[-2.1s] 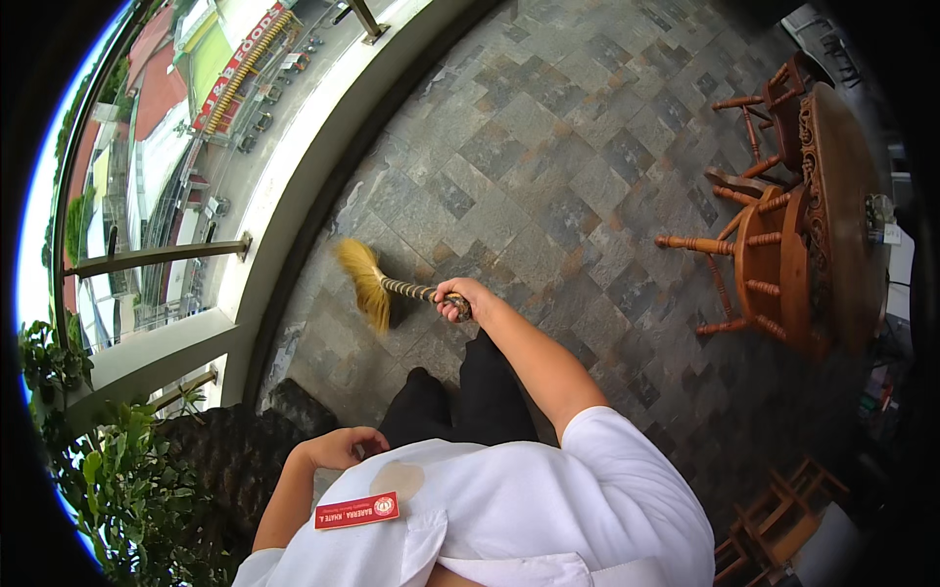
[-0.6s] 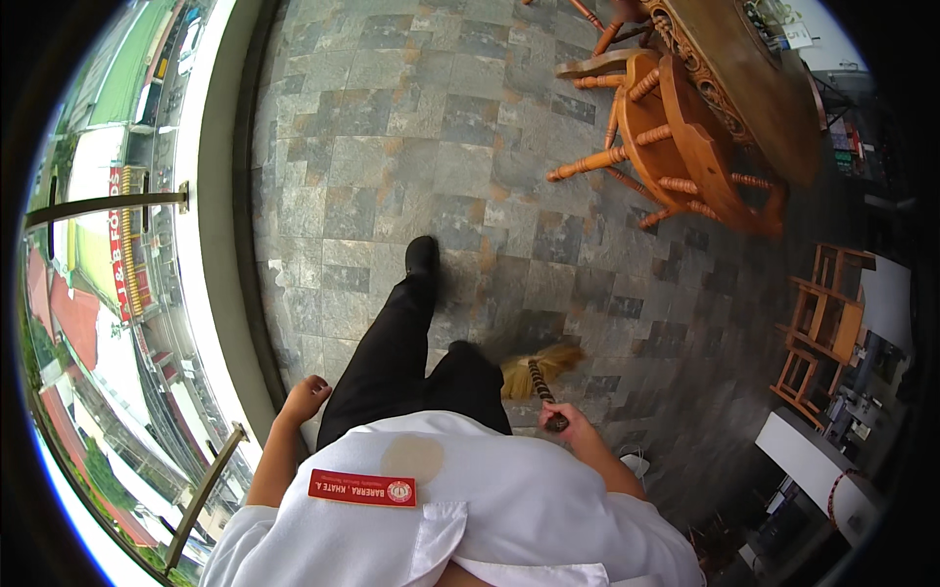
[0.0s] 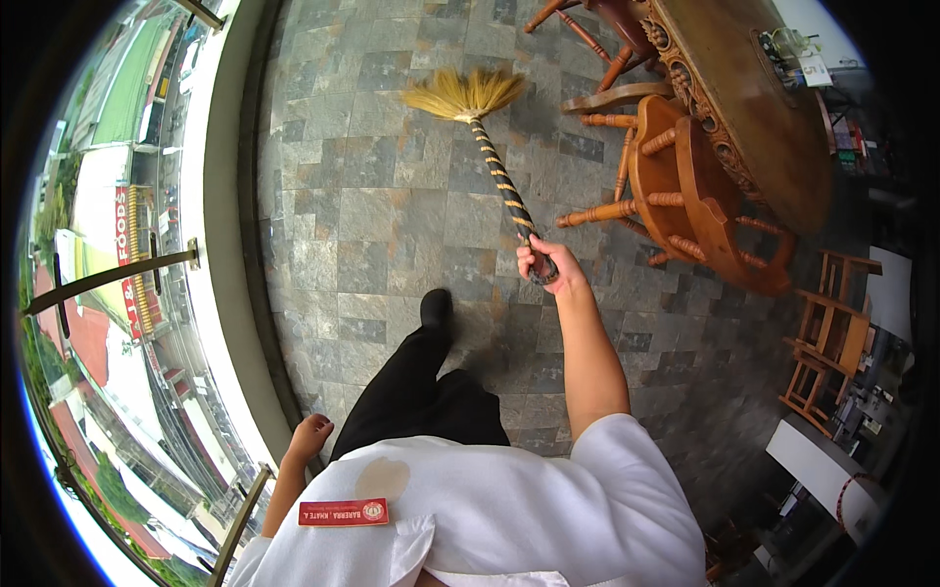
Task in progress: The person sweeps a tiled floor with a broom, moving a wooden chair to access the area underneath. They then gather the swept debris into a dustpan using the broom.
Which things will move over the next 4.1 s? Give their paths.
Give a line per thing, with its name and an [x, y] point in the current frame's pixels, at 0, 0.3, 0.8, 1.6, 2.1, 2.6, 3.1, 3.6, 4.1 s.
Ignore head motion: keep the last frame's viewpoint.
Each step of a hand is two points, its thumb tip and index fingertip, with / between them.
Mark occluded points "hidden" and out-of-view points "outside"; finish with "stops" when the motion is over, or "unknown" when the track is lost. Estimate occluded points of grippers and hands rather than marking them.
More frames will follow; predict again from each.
straw broom with striped handle: [488, 150] [570, 354] [628, 457] [778, 269] [781, 332] [766, 285] [766, 249] [743, 232] [708, 221]
orange wooden armchair: [687, 194] [687, 194] [687, 194] [676, 222] [665, 224] [664, 245] [677, 284] [663, 350] [653, 387]
left hand: [332, 425]/[327, 423] [355, 372]/[347, 370] [702, 237]/[701, 229] [731, 275]/[710, 261] [719, 273]/[689, 270] [713, 325]/[687, 302] [722, 362]/[700, 367] [716, 392]/[699, 397] [712, 406]/[701, 408]
right hand: [537, 239]/[529, 243] [604, 481]/[601, 470] [630, 471]/[628, 473] [765, 314]/[761, 314] [765, 361]/[767, 361] [749, 307]/[750, 308] [769, 285]/[767, 280] [742, 255]/[738, 246] [751, 292]/[737, 280]

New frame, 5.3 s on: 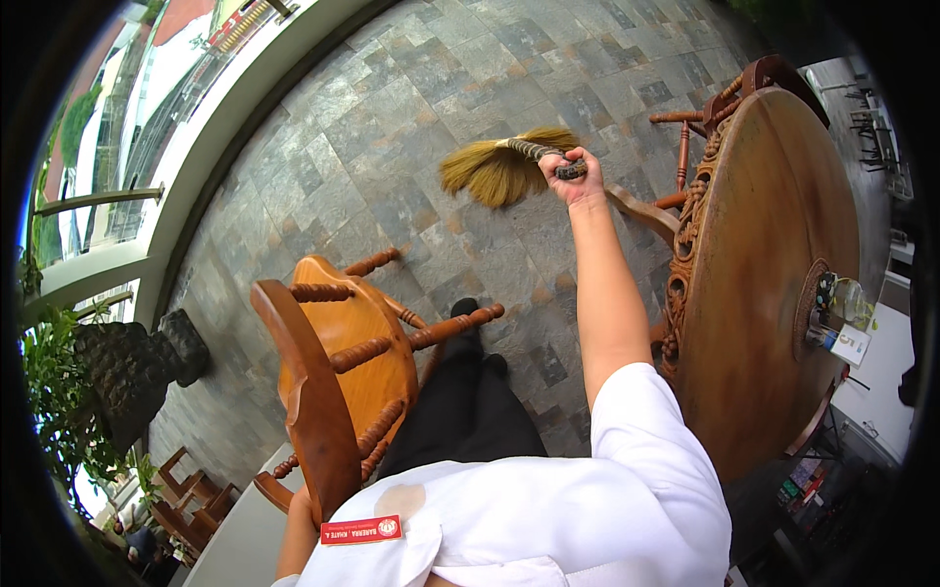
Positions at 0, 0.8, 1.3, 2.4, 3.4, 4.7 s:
straw broom with striped handle: [524, 148] [599, 319] [624, 461] [608, 505] [498, 477] [339, 112]
orange wooden armchair: [345, 367] [343, 338] [437, 301] [542, 334] [611, 333] [611, 333]
left hand: [357, 465]/[363, 467] [380, 444]/[392, 453] [486, 479]/[455, 457] [555, 460]/[524, 438] [370, 394]/[367, 388] [257, 322]/[256, 331]
right hand: [570, 153]/[564, 157] [614, 469]/[612, 425] [589, 541]/[597, 514] [553, 563]/[561, 546] [467, 518]/[469, 518] [348, 256]/[362, 220]

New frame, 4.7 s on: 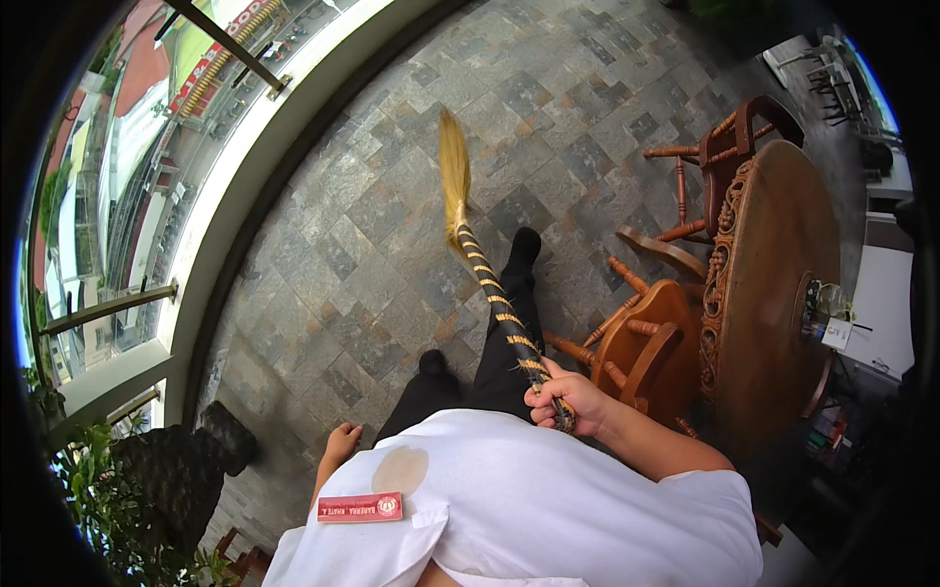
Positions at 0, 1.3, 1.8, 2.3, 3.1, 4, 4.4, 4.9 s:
straw broom with striped handle: [476, 257] [652, 40] [530, 41] [694, 48] outside [723, 28] outside outside
left hand: [359, 426]/[357, 433] [434, 159]/[430, 172] [457, 106]/[449, 119] [534, 45]/[527, 54] [561, 8]/[551, 14] outside outside outside
right hand: [540, 391]/[525, 354] [701, 98]/[695, 99] [564, 62]/[570, 64] [717, 63]/[719, 68] [674, 12]/[675, 15] [715, 34]/[718, 36] outside outside

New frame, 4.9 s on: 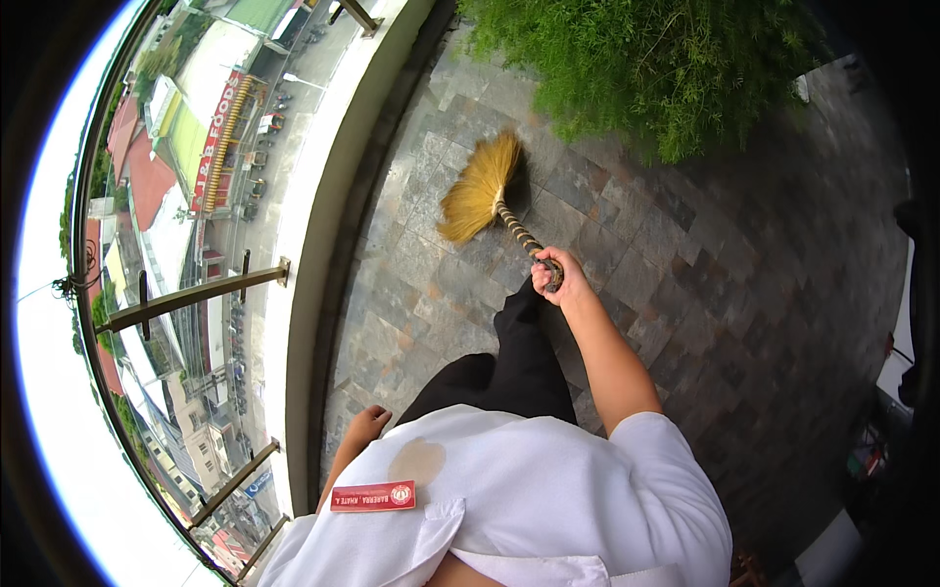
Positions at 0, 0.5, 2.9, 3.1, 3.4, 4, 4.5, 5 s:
straw broom with striped handle: [510, 220] [512, 157] outside outside outside outside [484, 25] [485, 93]
left hand: [389, 412]/[386, 414] [403, 353]/[397, 354] unknown
right hand: [536, 255]/[542, 262] [555, 197]/[557, 207] [486, 21]/[492, 24] [485, 28]/[494, 29] [474, 3]/outside [501, 19]/[503, 21] [485, 67]/[496, 66] [503, 153]/[517, 150]

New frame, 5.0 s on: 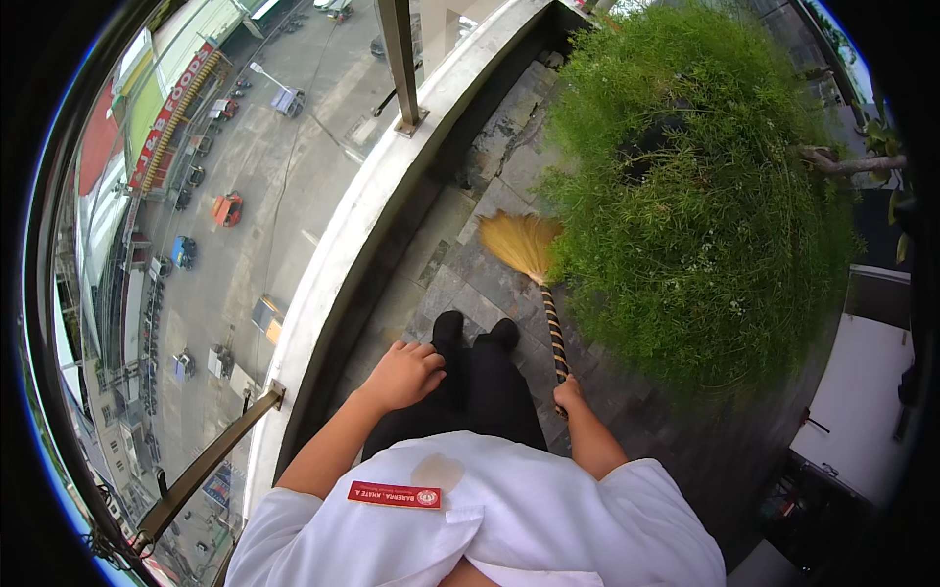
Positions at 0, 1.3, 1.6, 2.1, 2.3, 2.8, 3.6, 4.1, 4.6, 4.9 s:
straw broom with striped handle: [548, 301] [649, 417] [607, 446] [607, 414] [665, 422] [718, 432] [615, 521] [739, 437] [751, 441] [733, 417]
left hand: [440, 376]/[439, 368] [517, 473]/[511, 462] [495, 461]/[490, 449] [501, 445]/[491, 438] [530, 460]/[522, 454] [636, 467]/[631, 459] [683, 408]/[680, 402] [706, 401]/[702, 396] [707, 406]/[702, 401] [710, 413]/[704, 409]
right hand: [561, 387]/[569, 377] [639, 500]/[650, 486] [578, 554]/[582, 539] [608, 447]/[604, 450] [665, 456]/[660, 460] [683, 484]/[682, 481] [604, 539]/[602, 541] [725, 452]/[722, 449] [732, 508]/[726, 498] [721, 454]/[721, 453]

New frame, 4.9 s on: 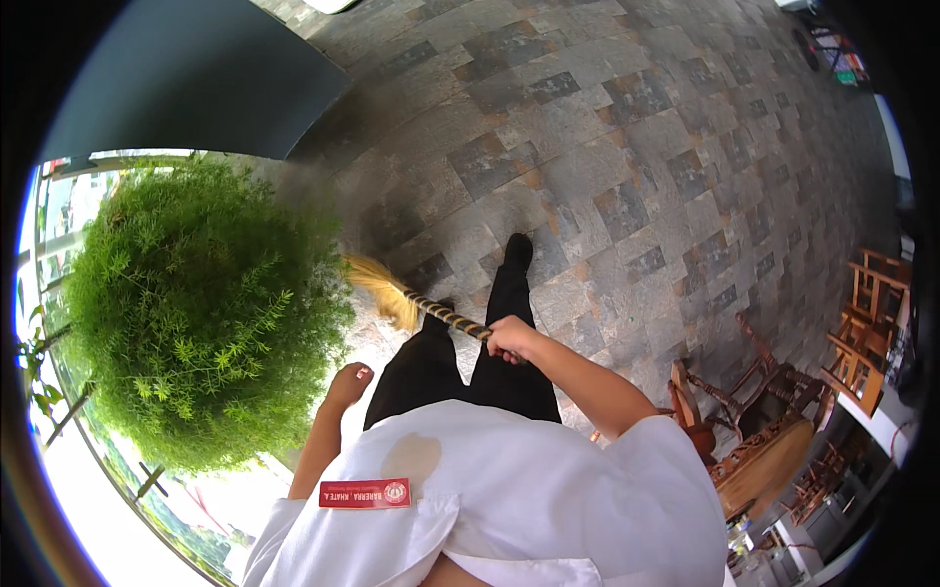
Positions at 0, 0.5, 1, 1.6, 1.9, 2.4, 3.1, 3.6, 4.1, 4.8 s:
straw broom with striped handle: [427, 305] [528, 89] [471, 204] [545, 52] [529, 10] [475, 41] [317, 204] [280, 133] [284, 135] [261, 133]
left hand: [372, 375]/[369, 374] [429, 375]/[425, 375] [441, 369]/[436, 371] [453, 381]/[449, 383] [436, 393]/[434, 396] [389, 316]/[388, 319] [353, 253]/[351, 247] [331, 134]/[349, 146] [318, 151]/[319, 157] [277, 159]/[278, 164]
right hand: [494, 350]/[495, 346] [586, 131]/[593, 129] [624, 279]/[597, 265] [590, 64]/[595, 64] [562, 62]/[566, 55] [569, 147]/[565, 137] [360, 191]/[366, 187] [347, 143]/[343, 143] [299, 145]/[303, 146] [255, 157]/[266, 162]

